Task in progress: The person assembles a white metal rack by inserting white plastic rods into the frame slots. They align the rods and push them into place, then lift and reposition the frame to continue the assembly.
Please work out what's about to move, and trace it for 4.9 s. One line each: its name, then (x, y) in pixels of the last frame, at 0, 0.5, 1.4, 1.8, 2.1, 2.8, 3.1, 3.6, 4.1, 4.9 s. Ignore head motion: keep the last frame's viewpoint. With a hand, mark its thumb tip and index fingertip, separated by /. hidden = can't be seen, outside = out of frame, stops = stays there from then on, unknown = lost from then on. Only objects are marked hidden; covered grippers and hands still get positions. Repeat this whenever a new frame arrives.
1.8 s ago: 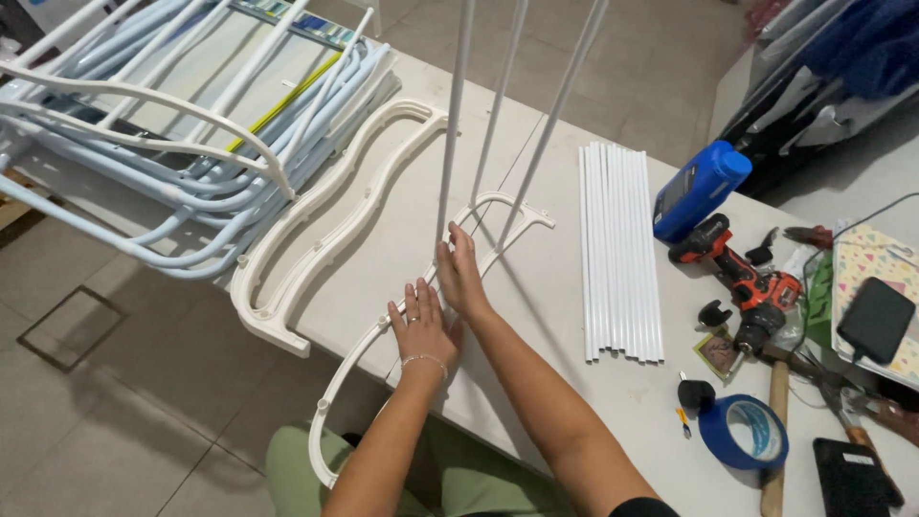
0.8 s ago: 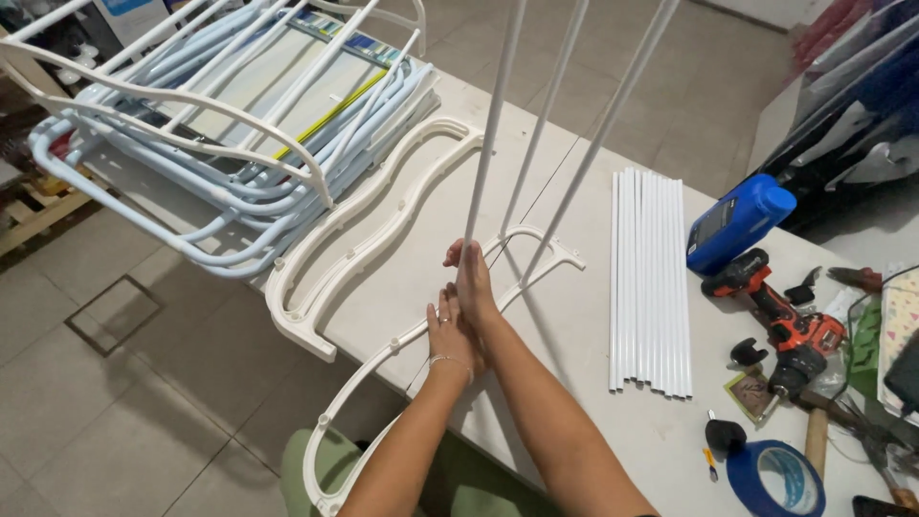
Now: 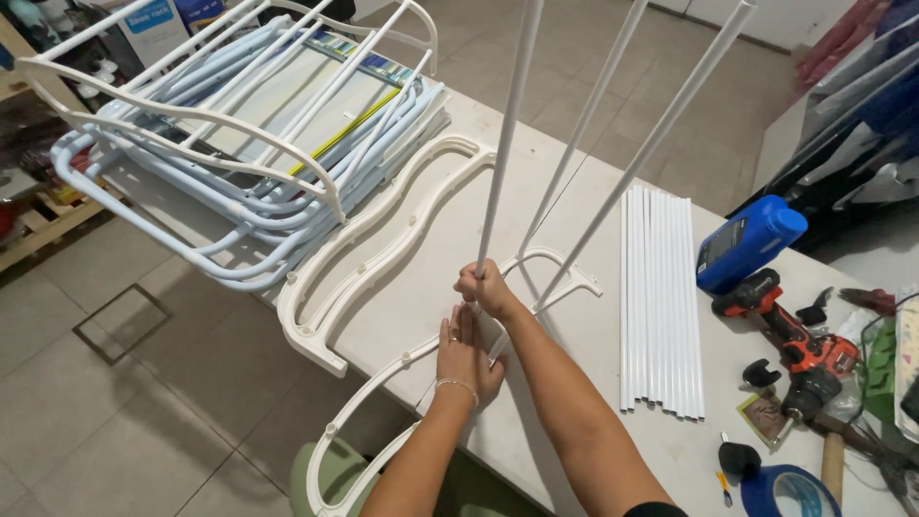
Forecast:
white rod: (505, 141) (669, 176) (668, 301) hidden hidden hidden hidden hidden hidden hidden
white rod: (640, 158) (640, 158) (640, 158) (620, 182) (602, 198) (603, 196) (605, 194) (628, 230) (748, 201) (678, 289)
white wavy rack side frame: (442, 362) (442, 362) (442, 362) (440, 377) (422, 404) (427, 399) (419, 398) stops
left hand: (507, 360)/(475, 318) (505, 355)/(474, 316) (505, 360)/(474, 320) (494, 371)/(463, 325) (505, 368)/(481, 310) (502, 363)/(492, 314) (520, 366)/(493, 317) (494, 357)/(491, 321) (524, 363)/(489, 318) (525, 365)/(490, 321)
right hand: (458, 280)/(481, 286) (632, 271)/(589, 268) (653, 335)/(667, 326) (543, 297)/(537, 285) (516, 333)/(504, 336) (535, 313)/(524, 347) (543, 308)/(511, 334) (503, 330)/(514, 347) (643, 251)/(622, 284) (657, 331)/(671, 318)

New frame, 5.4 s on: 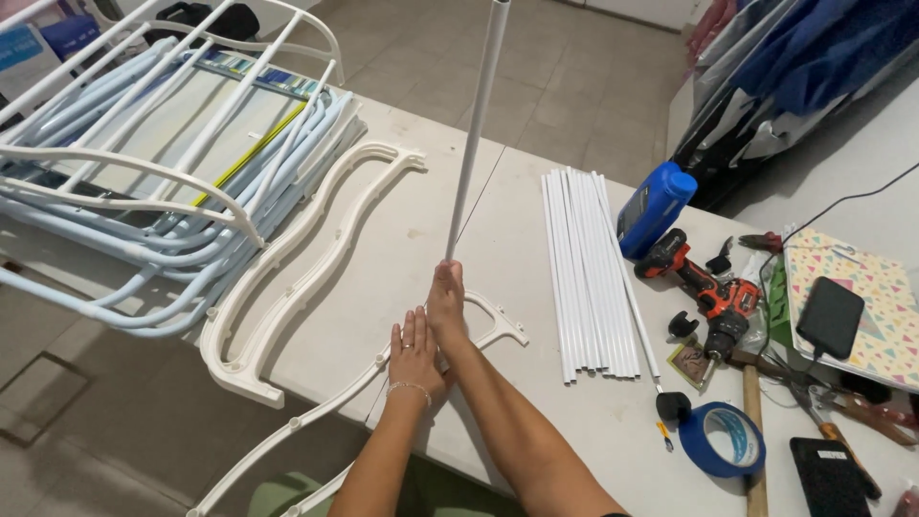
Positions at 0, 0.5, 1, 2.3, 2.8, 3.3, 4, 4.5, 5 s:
white rod: (472, 146) (466, 146) (455, 164) (443, 148) (504, 151) (524, 157) (613, 258) (601, 277) hidden
left hand: (458, 367)/(430, 322) (470, 357)/(435, 319) (458, 369)/(433, 323) (473, 366)/(440, 322) (464, 376)/(440, 324) (473, 369)/(438, 324) (471, 369)/(436, 326) (477, 359)/(441, 319) (417, 370)/(418, 329)
right hand: (449, 263)/(433, 270) (430, 270)/(446, 285) (428, 271)/(440, 283) (438, 266)/(448, 285) (445, 278)/(447, 298) (531, 236)/(527, 262) (642, 323)/(647, 324) (608, 329)/(627, 311) (460, 367)/(454, 359)

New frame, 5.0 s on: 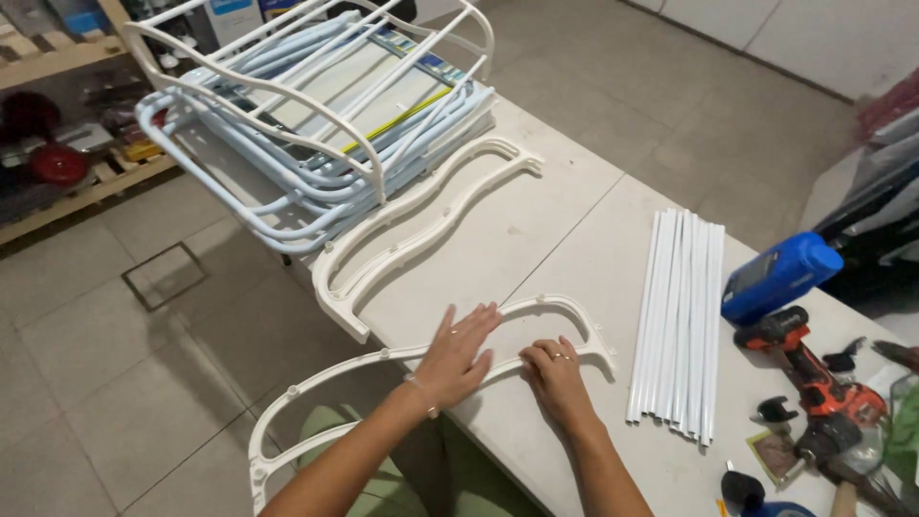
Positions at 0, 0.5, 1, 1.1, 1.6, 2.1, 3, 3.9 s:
white wavy rack side frame: (428, 373) (450, 374) (435, 397) (428, 368) (439, 392) (427, 257) (411, 223) (414, 209)
left hand: (492, 350)/(503, 314) (207, 488)/(252, 406) (237, 472)/(300, 448) (175, 499)/(286, 450) (249, 434)/(287, 448) (272, 333)/(294, 334) (295, 270)/(313, 275) (332, 186)/(329, 181)
right hand: (526, 365)/(522, 356) (558, 332)/(556, 333) (557, 309)/(561, 316) (561, 303)/(566, 315) (548, 315)/(566, 330) (605, 364)/(598, 355) (534, 378)/(526, 377) (534, 380)/(526, 376)

